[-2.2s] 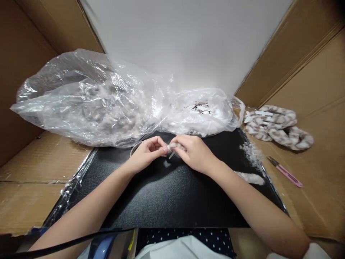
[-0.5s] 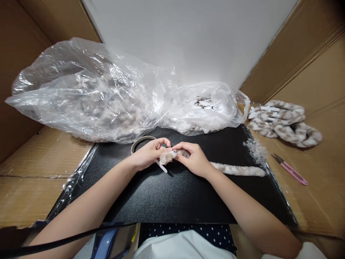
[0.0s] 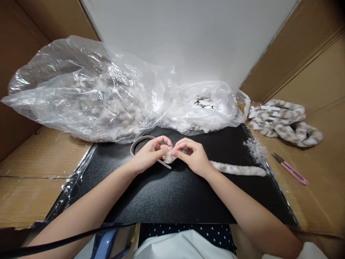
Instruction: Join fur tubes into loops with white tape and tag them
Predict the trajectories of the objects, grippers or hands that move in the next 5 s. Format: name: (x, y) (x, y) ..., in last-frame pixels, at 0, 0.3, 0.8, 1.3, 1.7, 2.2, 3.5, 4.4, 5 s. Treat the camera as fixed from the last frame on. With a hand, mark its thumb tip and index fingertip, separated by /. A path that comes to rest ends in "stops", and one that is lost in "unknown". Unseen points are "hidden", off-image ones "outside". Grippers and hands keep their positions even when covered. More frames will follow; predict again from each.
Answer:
roll of white tape: (143, 148) (143, 148) (143, 148) (143, 148) (146, 146) (148, 146) (166, 139) stops
left hand: (175, 149)/(170, 148) (176, 154)/(170, 152) (175, 153)/(171, 153) (174, 152)/(170, 152) (158, 148)/(155, 146) (147, 154)/(145, 156) (170, 154)/(175, 146) stops
right hand: (171, 152)/(174, 154) (175, 148)/(175, 151) (178, 148)/(177, 151) (174, 154)/(175, 154) (176, 150)/(177, 151) (183, 142)/(180, 143) (174, 150)/(174, 153) (179, 151)/(174, 153) (176, 152)/(173, 152)

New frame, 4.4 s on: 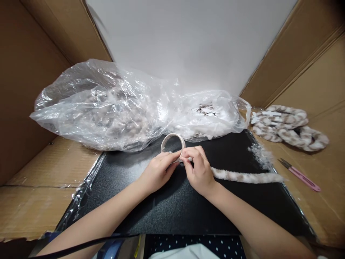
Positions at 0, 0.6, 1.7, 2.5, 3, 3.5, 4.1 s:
mottled beige fur tube with white tag: (222, 175) (222, 175) (222, 175) (222, 175) (222, 175) (222, 175) (229, 176)
roll of white tape: (173, 147) (171, 147) (161, 144) (160, 167) (151, 176) (134, 168) (132, 168)
strip of white tape: hidden hidden (201, 157) (183, 190) (175, 212) (224, 146) (194, 172)
left hand: (177, 162)/(185, 153) (176, 162)/(183, 154) (161, 150)/(153, 158) (165, 166)/(167, 170) (151, 172)/(142, 184) (147, 166)/(150, 156) (173, 160)/(172, 160)
right hand: (186, 158)/(181, 160) (183, 159)/(180, 158) (239, 160)/(252, 158) (176, 167)/(180, 173) (182, 198)/(179, 206) (235, 152)/(237, 136) (195, 160)/(190, 149)

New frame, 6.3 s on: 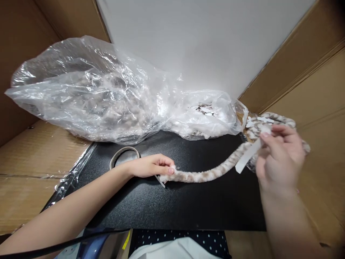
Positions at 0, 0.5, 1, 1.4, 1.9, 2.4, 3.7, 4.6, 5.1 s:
mottled beige fur tube with white tag: (216, 173) (202, 168) (212, 165) (209, 163) (210, 162) (212, 158) (224, 175) (233, 173) (225, 172)
strip of white tape: (251, 153) (196, 166) (185, 177) (186, 179) (186, 177) (189, 174) (182, 177) (180, 158) (179, 159)
left hand: (175, 173)/(169, 178) (177, 159)/(174, 164) (178, 160)/(175, 163) (179, 157)/(174, 157) (179, 163)/(178, 162) (176, 162)/(174, 165) (183, 167)/(183, 171) (181, 170)/(180, 173) (178, 165)/(176, 167)
right hand: (259, 133)/(274, 129) (196, 157)/(196, 139) (178, 166)/(180, 153) (181, 164)/(182, 152) (179, 161)/(183, 153) (188, 159)/(189, 150) (180, 167)/(178, 170) (178, 162)/(184, 148) (175, 158)/(183, 150)

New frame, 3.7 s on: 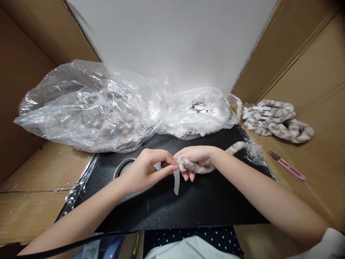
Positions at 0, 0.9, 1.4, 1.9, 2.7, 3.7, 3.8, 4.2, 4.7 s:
mottled beige fur tube with white tag: (208, 169) (215, 165) (211, 167) (211, 169) (207, 169) (206, 164) stops
strip of white tape: (177, 177) (174, 158) (175, 159) (175, 159) (173, 159) (171, 160) (171, 161) (169, 163) (171, 161)
left hand: (176, 167)/(177, 171) (175, 170)/(175, 173) (173, 165)/(172, 168) (171, 173)/(177, 172) (172, 167)/(172, 173) (175, 167)/(168, 165) (174, 167)/(169, 167) (172, 171)/(172, 169) (174, 168)/(170, 168)
right hand: (176, 167)/(174, 170) (172, 162)/(177, 149) (171, 159)/(178, 151) (169, 161)/(179, 153) (170, 162)/(178, 151) (169, 167)/(178, 158) (170, 168)/(176, 162) (169, 169)/(176, 164) (170, 167)/(178, 160)

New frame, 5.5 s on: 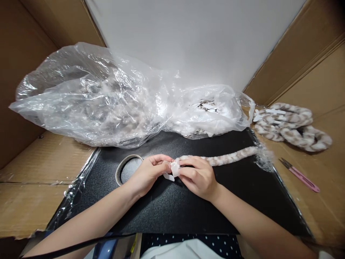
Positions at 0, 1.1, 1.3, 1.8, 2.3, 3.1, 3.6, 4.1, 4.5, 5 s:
mottled beige fur tube with white tag: (213, 161) (215, 183) (218, 180) (220, 178) (220, 177) (219, 175) (219, 174) (220, 175) stops
strip of white tape: (175, 168) (180, 167) (180, 163) (182, 161) (179, 164) (178, 172) (178, 170) (180, 169) (180, 167) (183, 167)
left hand: (175, 167)/(171, 162) (179, 180)/(182, 184) (178, 173)/(178, 178) (177, 172)/(181, 173) (178, 169)/(174, 171) (179, 172)/(174, 170) (177, 170)/(173, 169) (179, 170)/(177, 171) (180, 168)/(176, 168) (174, 169)/(179, 167)
right hand: (181, 171)/(177, 173) (181, 170)/(181, 154) (181, 165)/(186, 147) (180, 164)/(188, 147) (179, 170)/(185, 150) (181, 171)/(182, 170) (181, 174)/(182, 163) (181, 174)/(178, 151) (183, 168)/(170, 160) (181, 173)/(182, 151)

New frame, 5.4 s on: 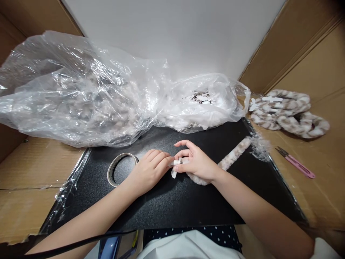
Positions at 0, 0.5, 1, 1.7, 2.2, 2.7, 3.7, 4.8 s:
mottled beige fur tube with white tag: (211, 176) (217, 171) (211, 165) (213, 162) (211, 161) (213, 162) (210, 165) (197, 164)
strip of white tape: (176, 163) (177, 164) (173, 163) (177, 152) (179, 149) (178, 150) (180, 153) (168, 146)
left hand: (172, 166)/(174, 163) (172, 165)/(171, 167) (170, 161)/(164, 172) (156, 147)/(159, 141) unknown
right hand: (176, 172)/(176, 148) (177, 171)/(173, 147) (176, 163)/(168, 158) (178, 153)/(174, 154) (178, 152)/(176, 152) (177, 153)/(175, 152) (176, 154)/(182, 159) (198, 160)/(185, 176)

